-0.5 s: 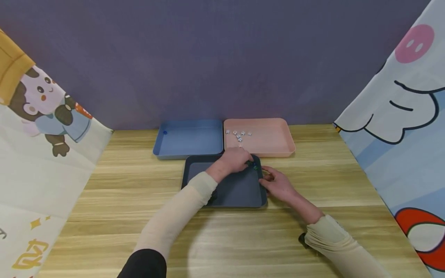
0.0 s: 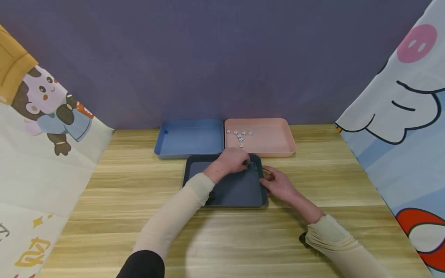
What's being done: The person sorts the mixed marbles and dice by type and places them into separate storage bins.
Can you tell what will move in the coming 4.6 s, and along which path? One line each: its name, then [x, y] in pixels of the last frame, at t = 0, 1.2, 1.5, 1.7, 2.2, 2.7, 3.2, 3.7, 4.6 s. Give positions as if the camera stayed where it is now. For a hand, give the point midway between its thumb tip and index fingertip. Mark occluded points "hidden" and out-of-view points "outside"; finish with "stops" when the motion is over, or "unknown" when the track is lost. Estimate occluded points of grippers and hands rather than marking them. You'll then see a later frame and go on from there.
dark green marble: [248, 164] [225, 144] [223, 144] [223, 144] hidden hidden hidden [221, 150] [221, 150]
left hand: [250, 167] [228, 146] [225, 146] [224, 145] [223, 141] [236, 147] [251, 159] [257, 165] [254, 169]

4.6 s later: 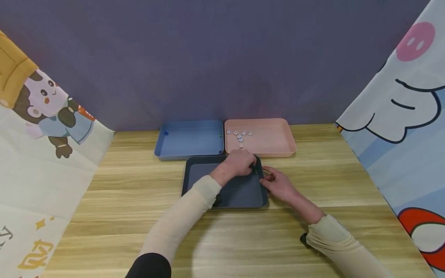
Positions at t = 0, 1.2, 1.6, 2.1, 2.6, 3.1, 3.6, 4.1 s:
blue marble: [253, 165] [224, 142] hidden hidden hidden [163, 139] stops
teal green marble: [256, 168] [256, 168] [256, 168] [256, 168] [257, 180] [258, 191] [260, 203] [253, 191]
left hand: [254, 169] [226, 144] [224, 144] [230, 145] [251, 172] [256, 200] [260, 208] [255, 194]

